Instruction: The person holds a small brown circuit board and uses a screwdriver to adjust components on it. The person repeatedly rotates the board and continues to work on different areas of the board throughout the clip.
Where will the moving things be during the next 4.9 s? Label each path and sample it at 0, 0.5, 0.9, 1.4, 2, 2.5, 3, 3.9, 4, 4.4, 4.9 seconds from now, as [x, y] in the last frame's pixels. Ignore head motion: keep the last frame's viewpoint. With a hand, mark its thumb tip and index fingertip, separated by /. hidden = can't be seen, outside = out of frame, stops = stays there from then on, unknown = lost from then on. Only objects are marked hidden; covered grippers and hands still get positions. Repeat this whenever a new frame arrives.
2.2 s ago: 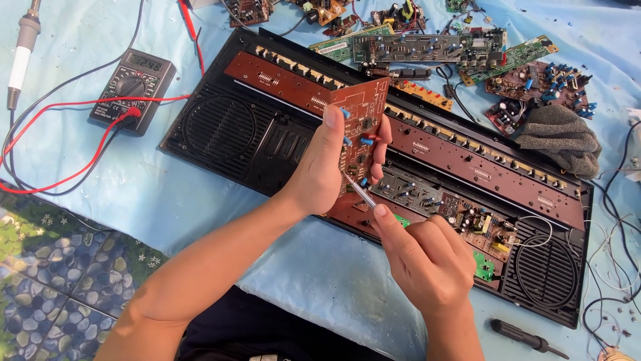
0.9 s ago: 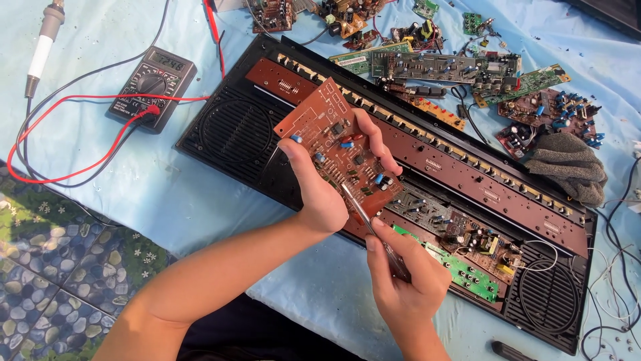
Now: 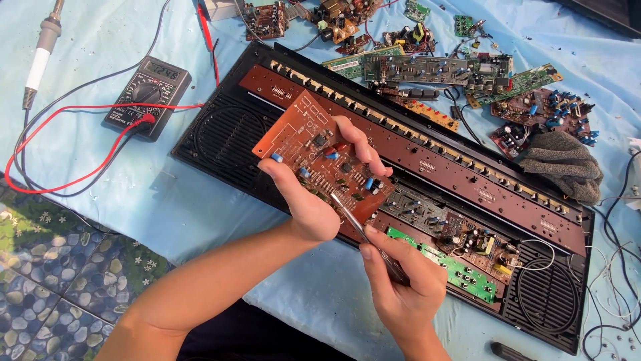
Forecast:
small brown circuit board: [322, 160] [326, 159] [330, 160] [334, 160] [330, 161] [331, 160] [333, 159] [399, 216] [398, 216] [398, 220] [403, 228]
clear-handled tester screwdriver: [381, 253] [376, 251] [380, 247] [383, 248] [391, 247] [383, 250] [377, 246] [482, 270] [472, 283] [480, 287] [470, 292]
left hand: [251, 173]/[350, 143] [251, 157]/[344, 137] [255, 154]/[350, 136] [262, 157]/[355, 139] [258, 159]/[354, 138] [257, 156]/[355, 141] [261, 156]/[358, 141] [359, 170]/[436, 202] [359, 182]/[436, 204] [353, 171]/[437, 196] [369, 173]/[447, 192]
right hand: [365, 249]/[370, 234] [362, 247]/[366, 231] [367, 244]/[373, 229] [372, 243]/[376, 229] [378, 237]/[382, 223] [370, 240]/[376, 230] [368, 242]/[371, 230] [500, 272]/[459, 247] [487, 269]/[449, 257] [489, 268]/[423, 257] [445, 274]/[413, 266]

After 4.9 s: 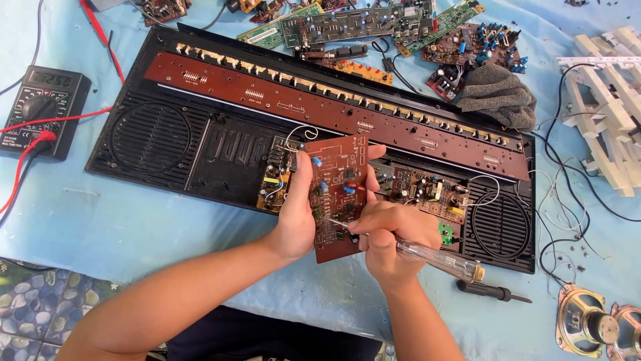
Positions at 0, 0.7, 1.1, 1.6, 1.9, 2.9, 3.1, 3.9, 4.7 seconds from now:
clear-handled tester screwdriver: [409, 248] [402, 248] [395, 258] [397, 258] [401, 257] [399, 265] stops
right hand: [379, 237]/[356, 234] [358, 226]/[342, 230] [342, 215]/[337, 230] [350, 211]/[342, 235] [357, 216]/[342, 239] [361, 219]/[340, 234] [354, 225]/[340, 239] [352, 226]/[338, 238] [347, 239]/[335, 236]

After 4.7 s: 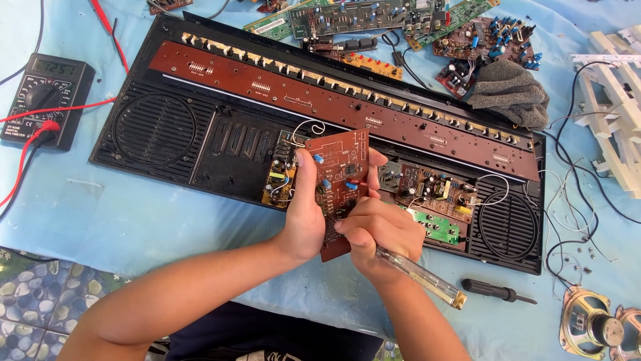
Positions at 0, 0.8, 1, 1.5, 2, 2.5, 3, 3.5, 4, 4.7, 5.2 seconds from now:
right hand: [354, 236]/[339, 232] [354, 231]/[341, 234] [362, 232]/[344, 235] [352, 226]/[343, 230] [350, 225]/[342, 232] [351, 230]/[342, 234] [353, 224]/[339, 233] [354, 217]/[340, 233] [348, 224]/[340, 235] [371, 231]/[346, 231] [350, 244]/[344, 236]

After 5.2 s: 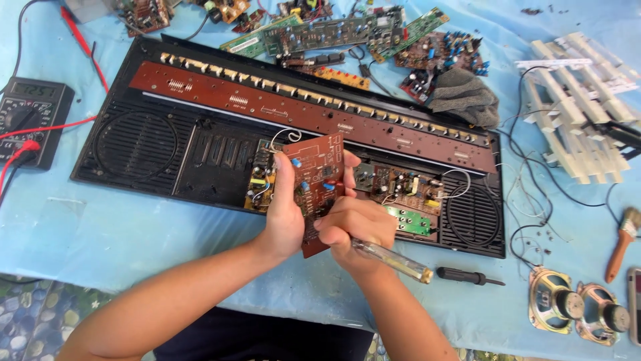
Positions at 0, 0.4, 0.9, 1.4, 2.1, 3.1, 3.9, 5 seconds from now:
clear-handled tester screwdriver: [375, 252] [369, 250] [371, 245] [378, 254] [377, 257] [373, 256] [356, 244] [360, 247]
left hand: [266, 154]/[353, 158] [266, 150]/[352, 156] [280, 148]/[355, 158] [265, 159]/[348, 162] [265, 159]/[353, 161] [265, 162]/[347, 158] [269, 155]/[342, 161] [272, 156]/[346, 164]
right hand: [324, 236]/[321, 234] [328, 226]/[325, 233] [322, 211]/[323, 221] [337, 229]/[320, 232] [325, 236]/[319, 232] [328, 238]/[316, 234] [316, 214]/[313, 226] [320, 217]/[315, 231]

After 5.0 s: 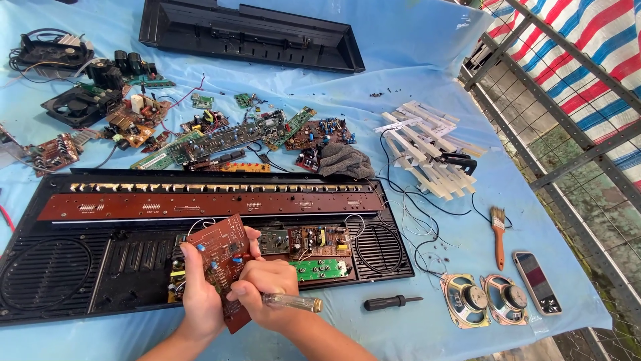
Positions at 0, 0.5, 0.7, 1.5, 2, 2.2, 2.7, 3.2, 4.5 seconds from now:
clear-handled tester screwdriver: [277, 299] [277, 301] [277, 304] [276, 310] [279, 308] [281, 307] [286, 306] stops
right hand: [234, 282]/[235, 299] [231, 282]/[235, 297] [231, 286]/[233, 301] [229, 292]/[233, 305] [230, 292]/[234, 306] [233, 290]/[235, 304] [241, 288]/[241, 303] [245, 288]/[244, 305] [250, 286]/[244, 304]

